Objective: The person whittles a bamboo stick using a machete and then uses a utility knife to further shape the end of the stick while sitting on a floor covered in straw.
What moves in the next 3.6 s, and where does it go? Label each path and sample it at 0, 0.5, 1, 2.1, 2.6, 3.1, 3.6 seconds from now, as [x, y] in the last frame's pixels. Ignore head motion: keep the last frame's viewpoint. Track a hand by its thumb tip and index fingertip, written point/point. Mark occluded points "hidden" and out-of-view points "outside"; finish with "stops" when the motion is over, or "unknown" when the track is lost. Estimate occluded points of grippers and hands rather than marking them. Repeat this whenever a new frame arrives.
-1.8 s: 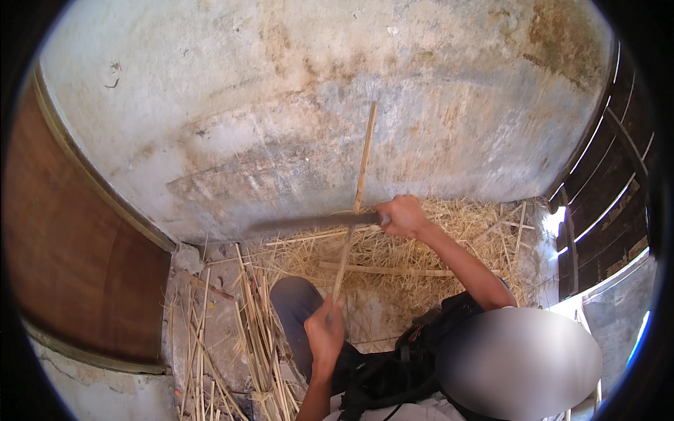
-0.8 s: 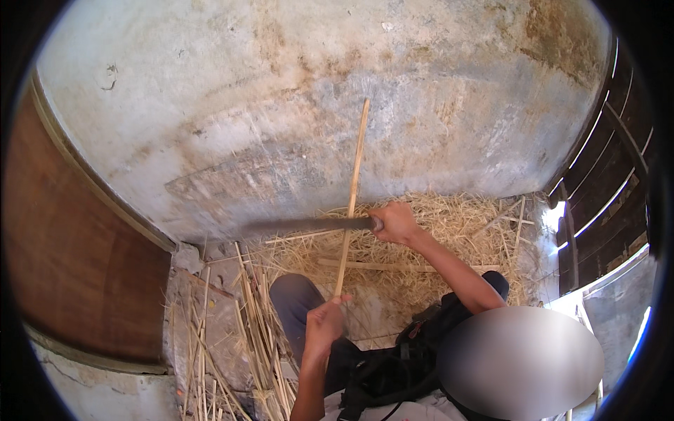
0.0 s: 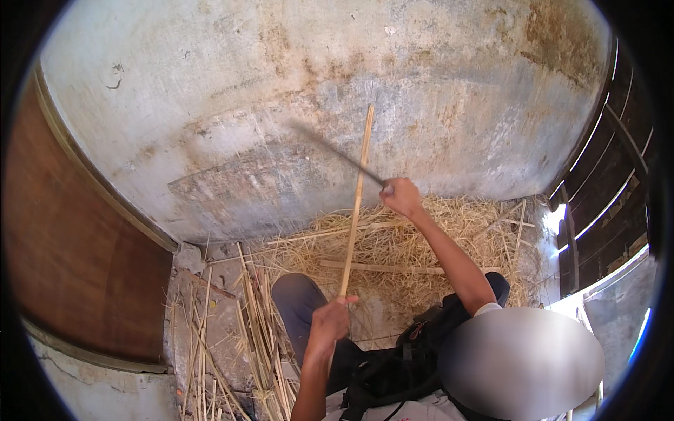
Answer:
long bamboo stick: [357, 206] [358, 200] [360, 196] [359, 197] [356, 194] stops
machete: [345, 159] [331, 223] [336, 176] [323, 208] [326, 177] [330, 179] [309, 213]
left hand: [343, 299]/[355, 300] [340, 300]/[338, 292] stops
right hand: [385, 197]/[384, 192] [393, 222]/[390, 219] [388, 207]/[387, 206] [384, 224]/[380, 220] [378, 210]/[375, 204] [375, 208]/[373, 203] [369, 206]/[367, 201]

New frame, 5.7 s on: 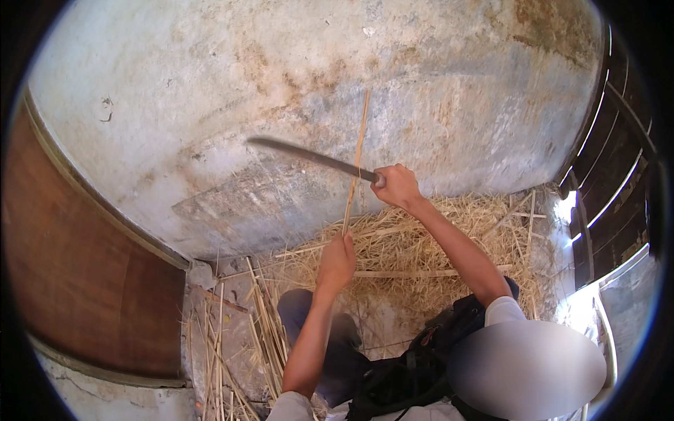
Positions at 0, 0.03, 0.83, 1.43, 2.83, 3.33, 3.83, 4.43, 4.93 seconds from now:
long bamboo stick: [349, 210] [349, 210] [338, 230] [73, 260] [345, 233] [323, 223] [337, 238] stops
machete: [321, 159] [325, 153] [315, 165] [426, 167] [448, 144] [420, 126] [299, 284] [296, 259] [292, 269]
left hand: [349, 235]/[346, 241] [348, 236]/[346, 242] [331, 301]/[329, 304] [98, 259]/[122, 255] [274, 321]/[253, 310] [298, 321]/[302, 333] [325, 310]/[330, 330] stops
right hand: [378, 186]/[376, 183] [379, 184]/[377, 182] [385, 173]/[383, 172] [414, 216]/[407, 218] [423, 140]/[416, 144] [410, 159]/[405, 170] [353, 290]/[368, 268] [349, 271]/[367, 253] [348, 286]/[365, 267]

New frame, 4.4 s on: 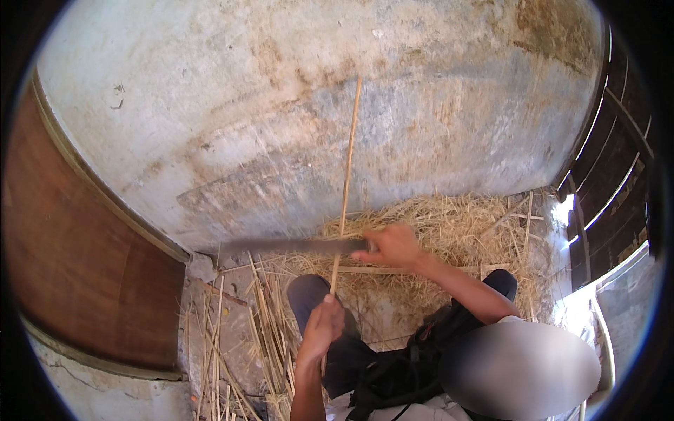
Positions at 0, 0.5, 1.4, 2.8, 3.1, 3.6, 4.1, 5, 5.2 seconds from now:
long bamboo stick: [343, 219] [342, 223] [347, 222] [350, 218] [347, 217] [339, 234] [342, 234] [338, 234] [334, 238]
machete: [303, 245] [299, 255] [300, 250] [301, 238] [301, 249] [295, 286] [293, 304] [288, 273] [299, 227]
left hand: [328, 294]/[335, 315] [328, 292]/[331, 314] [331, 293]/[335, 314] [332, 285]/[332, 306] [338, 292]/[345, 310] [338, 311]/[343, 332] [339, 311]/[344, 331] [333, 311]/[334, 335] [326, 311]/[325, 331]
right hand: [354, 258]/[372, 242] [353, 272]/[369, 255] [356, 265]/[374, 250] [355, 260]/[374, 244] [355, 264]/[375, 247] [355, 298]/[373, 275] [350, 300]/[369, 276] [355, 279]/[371, 264] [355, 258]/[370, 250]

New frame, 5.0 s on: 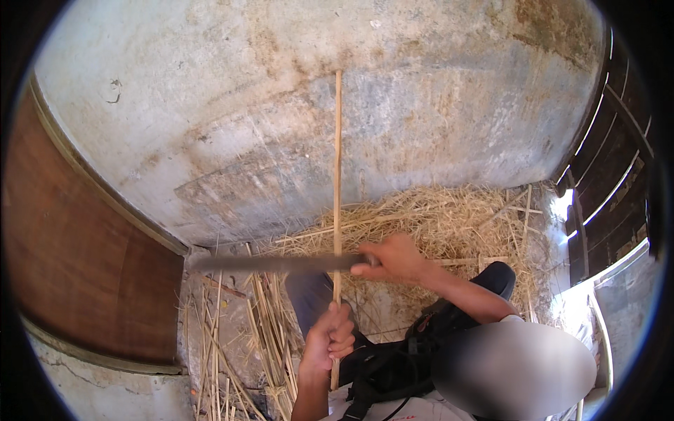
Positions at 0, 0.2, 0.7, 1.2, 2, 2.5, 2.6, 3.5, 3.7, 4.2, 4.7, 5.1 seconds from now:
long bamboo stick: [337, 223] [333, 228] [334, 223] [349, 237] [349, 212] [350, 229] [354, 228] [350, 258] [351, 264] [329, 265] [305, 229] [321, 203]
machete: [286, 263] [297, 217] [333, 154] [392, 156] [304, 260] [334, 202] [309, 257] [428, 129] [437, 135] [412, 151] [391, 129] [369, 131]
left hand: [332, 302]/[333, 326] [325, 301]/[324, 321] [321, 308]/[323, 329] [312, 328]/[313, 321] [327, 284]/[342, 298] [327, 301]/[339, 319] [328, 299]/[339, 317] [307, 330]/[311, 337] [305, 333]/[308, 337] [321, 273]/[312, 260] [311, 204]/[310, 213] [325, 188]/[328, 211]
right hand: [354, 270]/[370, 255] [354, 248]/[370, 240] [362, 200]/[365, 198] [358, 207]/[355, 212] [365, 274]/[380, 256] [376, 232]/[389, 225] [371, 254]/[385, 240] [399, 170]/[401, 172] [406, 169]/[408, 174] [388, 176]/[380, 184] [403, 173]/[396, 184] [396, 181]/[401, 185]

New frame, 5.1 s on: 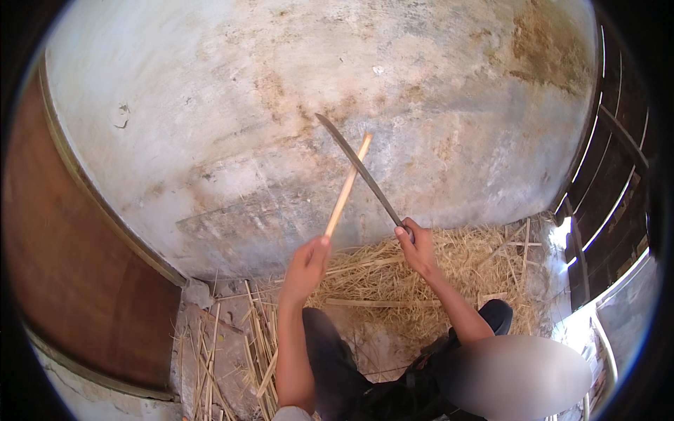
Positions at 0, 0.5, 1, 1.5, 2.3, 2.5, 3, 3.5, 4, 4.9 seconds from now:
long bamboo stick: [321, 250] [345, 285] [345, 301] [347, 316] [346, 320] [343, 322] [347, 332] [353, 324] [357, 326] [336, 327]
machete: [369, 179] [326, 252] [337, 257] [376, 194] [334, 261] [348, 235] [396, 181] [326, 286] [337, 263] [350, 247]
left hand: [325, 237]/[327, 258] [339, 292]/[341, 315] [342, 303]/[343, 324] [346, 330]/[345, 339] [348, 330]/[341, 319] [343, 335]/[336, 325] [342, 342]/[336, 333] [350, 333]/[353, 342] [350, 340]/[347, 350] [334, 332]/[339, 347]
right hand: [395, 228]/[399, 231] [395, 273]/[417, 252] [397, 270]/[422, 255] [413, 238]/[431, 236] [395, 288]/[418, 275] [402, 272]/[423, 261] [430, 228]/[442, 236] [392, 304]/[418, 289] [394, 284]/[415, 270] [400, 283]/[416, 276]

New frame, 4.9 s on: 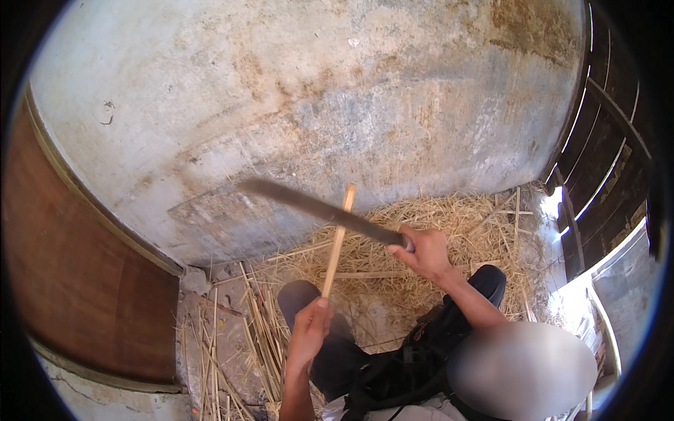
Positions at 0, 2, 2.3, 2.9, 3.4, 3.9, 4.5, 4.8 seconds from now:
long bamboo stick: [325, 295] [288, 297] [315, 299] [327, 314] [337, 309] [340, 295] [387, 281] [408, 251]
machete: [335, 215] [505, 257] [477, 329] [469, 335] [472, 335] [472, 335] hidden hidden
green utility knife: hidden [468, 352] [468, 352] [468, 352] [468, 352] [473, 307] [472, 221] [490, 184]
left hand: [324, 299]/[331, 316] [289, 307]/[289, 317] [314, 306]/[313, 319] [333, 314]/[332, 329] [335, 314]/[337, 331] [345, 296]/[340, 309] [427, 257]/[410, 253] [353, 302]/[310, 264]
right hand: [386, 247]/[403, 240] [500, 288]/[505, 296] [473, 352]/[477, 356] [458, 363]/[465, 355] [452, 359]/[457, 354] [454, 356]/[457, 350] [454, 216]/[438, 213] [477, 161]/[463, 166]

